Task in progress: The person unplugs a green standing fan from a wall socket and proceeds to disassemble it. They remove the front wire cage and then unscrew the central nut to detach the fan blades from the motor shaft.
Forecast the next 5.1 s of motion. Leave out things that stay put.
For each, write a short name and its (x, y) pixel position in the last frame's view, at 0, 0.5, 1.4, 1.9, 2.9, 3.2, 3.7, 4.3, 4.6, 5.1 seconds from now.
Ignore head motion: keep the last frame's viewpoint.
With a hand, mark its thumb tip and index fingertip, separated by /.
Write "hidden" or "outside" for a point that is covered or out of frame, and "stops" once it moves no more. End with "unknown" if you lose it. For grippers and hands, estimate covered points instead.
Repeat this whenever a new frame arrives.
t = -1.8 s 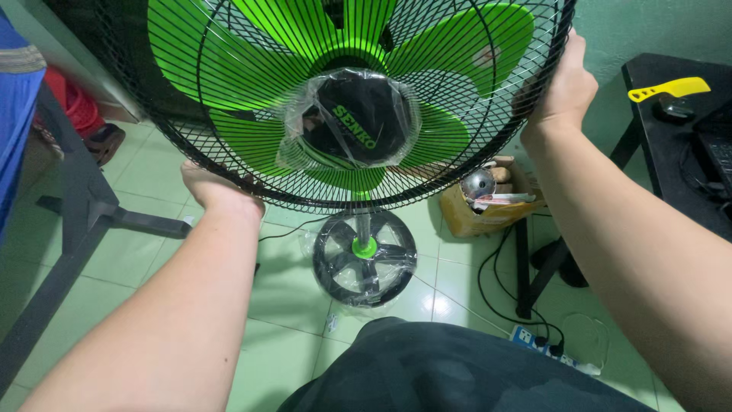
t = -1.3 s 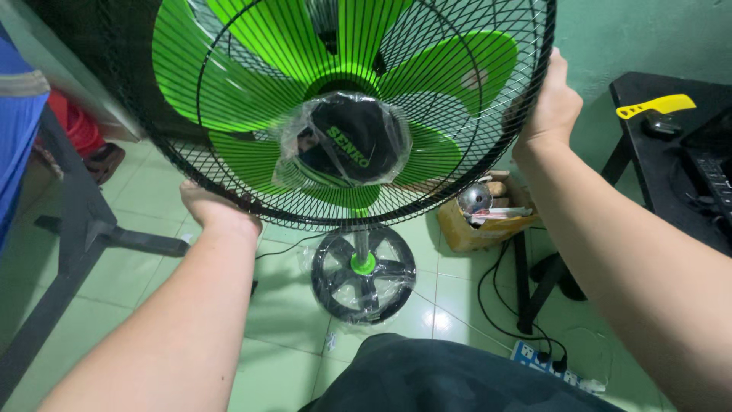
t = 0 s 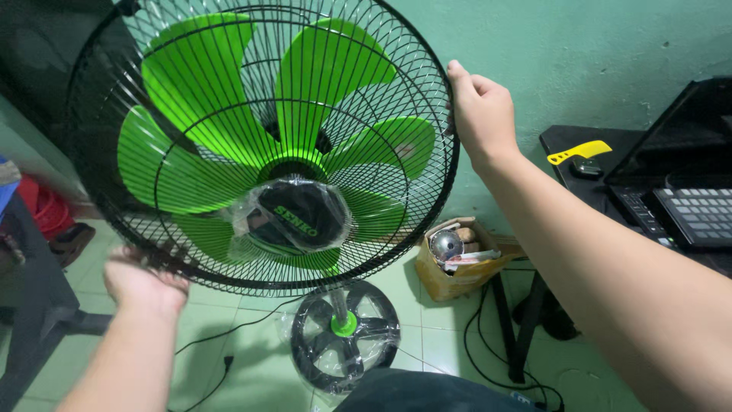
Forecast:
black wire front fan cage: (274, 166) (313, 166) (294, 185) (291, 182) (282, 194) (278, 189) (283, 186) (282, 183) (286, 182) (297, 179)
green and black standing fan: (315, 229) (316, 230) (308, 247) (308, 244) (304, 256) (301, 255) (308, 252) stops
green fan blades: (294, 169) (306, 165) (287, 188) (290, 190) (282, 207) (278, 204) (287, 199) stops
black central blade nut: hidden hidden (288, 196) (290, 199) (282, 215) (277, 212) (287, 207) stops
left hand: (125, 245)/(147, 228) (140, 235)/(164, 223) (111, 190)/(134, 182) (101, 208)/(131, 189) (81, 203)/(99, 196) (70, 185)/(84, 179) (74, 195)/(90, 200) (109, 234)/(129, 227) (114, 244)/(129, 239) (123, 248)/(143, 229)
right hand: (456, 66)/(450, 106) (473, 93)/(443, 113) (456, 83)/(426, 106) (471, 86)/(439, 104) (459, 88)/(461, 124) (445, 63)/(453, 102) (458, 63)/(460, 95) (466, 147)/(457, 158) (470, 148)/(455, 150) (451, 173)/(433, 169)

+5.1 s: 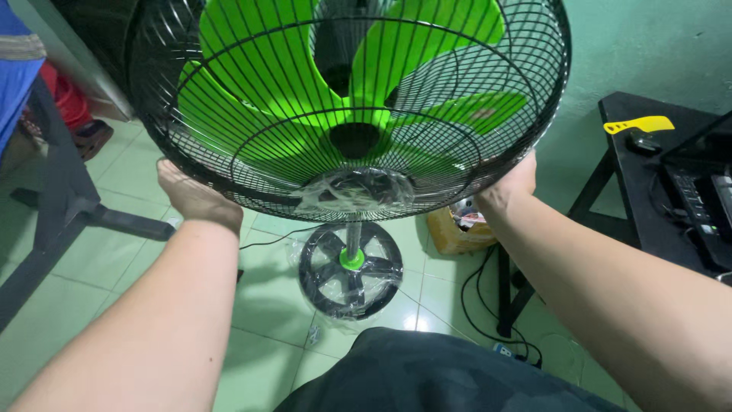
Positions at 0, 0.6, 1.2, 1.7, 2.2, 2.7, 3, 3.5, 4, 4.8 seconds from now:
black wire front fan cage: (352, 114) (365, 112) (361, 119) (360, 117) (373, 112) (361, 107) (362, 119) (368, 119) (376, 117) (380, 118)
green and black standing fan: (355, 189) (360, 185) (356, 193) (354, 193) (358, 192) (356, 186) (356, 197) (361, 198) (364, 196) (367, 197)
left hand: (167, 155)/(189, 139) (177, 157)/(198, 148) (136, 90)/(183, 92) (131, 94)/(143, 96) (120, 87)/(136, 104) (96, 48)/(125, 64) (122, 54)/(137, 70) (158, 36)/(172, 52) outside/(191, 14) outside/(194, 10)
right hand: (515, 138)/(496, 130) (503, 146)/(484, 136) (483, 149)/(442, 142) (485, 155)/(458, 140) (506, 158)/(485, 145) (559, 97)/(533, 103) (591, 60)/(559, 83) outside outside (564, 97)/(527, 108)

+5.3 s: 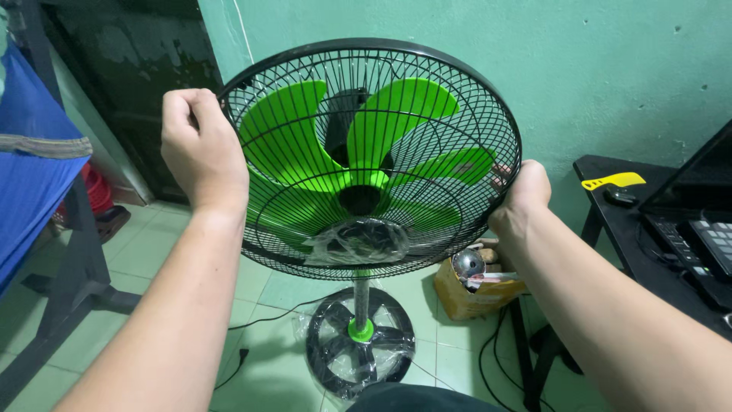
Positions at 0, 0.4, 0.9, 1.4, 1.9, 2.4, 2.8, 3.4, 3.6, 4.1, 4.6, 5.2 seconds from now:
black wire front fan cage: (366, 177) (364, 178) (357, 180) (362, 186) (354, 208) (337, 244) (332, 267) (338, 305) (337, 316) (334, 345) (315, 360) (286, 386)
left hand: (200, 91)/(210, 105) (200, 84)/(203, 98) (204, 80)/(206, 106) (196, 80)/(201, 118) (191, 134)/(197, 166) (182, 177)/(189, 215) (182, 202)/(185, 243) (186, 229)/(186, 273) (182, 240)/(182, 284) (169, 280)/(173, 327) (140, 310)/(146, 357) (95, 367)/(105, 398)
right hand: (511, 168)/(496, 154) (508, 170)/(495, 160) (499, 175)/(480, 158) (500, 182)/(493, 179) (504, 180)/(493, 182) (464, 200)/(454, 215) (458, 219)/(457, 236) (456, 255)/(463, 265) (457, 263)/(462, 273) (464, 292)/(443, 298) (453, 299)/(445, 303) (419, 310)/(409, 296)

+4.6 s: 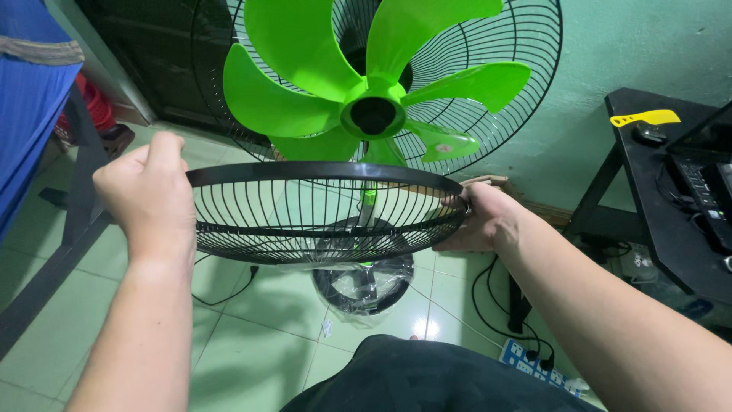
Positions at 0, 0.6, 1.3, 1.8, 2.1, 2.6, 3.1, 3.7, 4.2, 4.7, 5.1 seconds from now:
black wire front fan cage: (324, 223) (300, 243) (274, 260) (237, 285) (200, 313) (190, 332) (198, 324) (221, 330) (234, 327) (241, 349) (244, 350)
left hand: (171, 140)/(177, 183) (130, 199)/(140, 225) (128, 304)/(135, 294) (113, 390)/(104, 379) outside outside outside (183, 408)/outside (206, 393)/(189, 394) outside outside
right hand: (456, 199)/(447, 201) (422, 205)/(414, 195) (378, 209)/(367, 190) (326, 199)/(348, 196) (279, 208)/(293, 196) (258, 248)/(275, 233) (256, 252)/(266, 240) (240, 265)/(252, 257) (252, 272)/(266, 266) (246, 273)/(260, 272) (256, 280)/(270, 281)

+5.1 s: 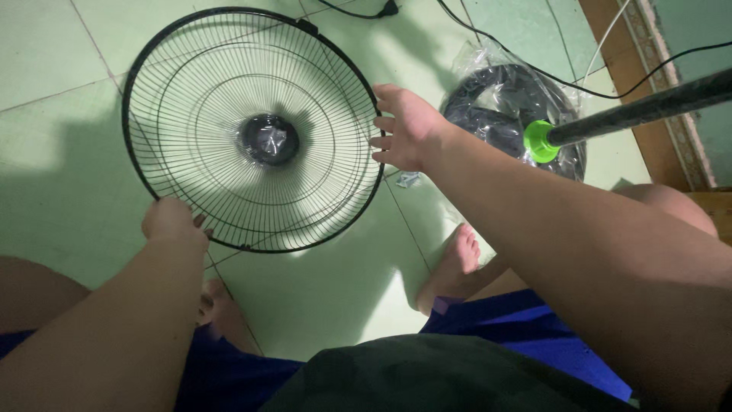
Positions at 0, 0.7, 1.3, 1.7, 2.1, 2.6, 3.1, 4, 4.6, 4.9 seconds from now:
black wire front fan cage: (261, 134) (281, 135) (304, 206) stops
left hand: (174, 202)/(166, 192) (208, 152)/(208, 156) (244, 143)/(257, 140) (283, 48)/(287, 60) (391, 10)/(353, 27) unknown
right hand: (376, 87)/(380, 105) (395, 81)/(395, 104) (548, 56)/(498, 94) outside/(689, 75) unknown

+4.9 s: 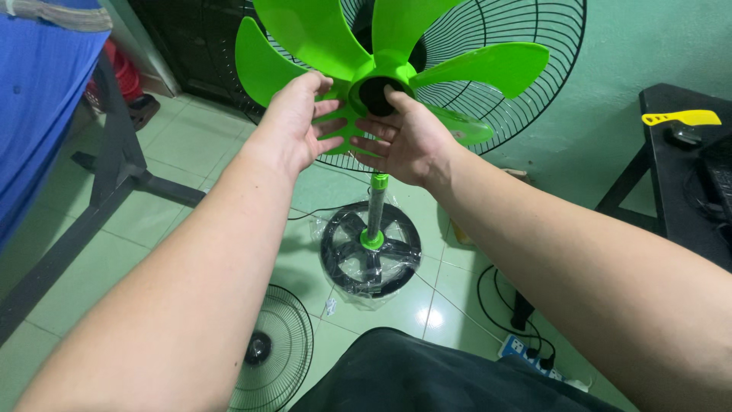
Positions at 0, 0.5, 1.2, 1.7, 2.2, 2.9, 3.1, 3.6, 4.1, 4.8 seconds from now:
black central blade nut: (381, 95) (381, 95) (383, 93) (382, 92) (381, 93) (383, 91) (383, 92) (382, 89) (381, 87) (395, 90)
left hand: (326, 77)/(334, 83) (325, 85)/(329, 88) (319, 56)/(320, 56) (318, 48)/(325, 54) (324, 54)/(328, 60) (322, 63)/(322, 70) (322, 64)/(323, 69) (319, 61)/(324, 62) (328, 67)/(324, 68) (347, 65)/(338, 69)
right hand: (390, 89)/(361, 113) (394, 93)/(367, 110) (391, 87)/(365, 106) (393, 86)/(365, 105) (391, 87)/(364, 104) (384, 85)/(369, 106) (380, 86)/(370, 106) (383, 81)/(365, 102) (377, 81)/(360, 103) (387, 83)/(366, 111)

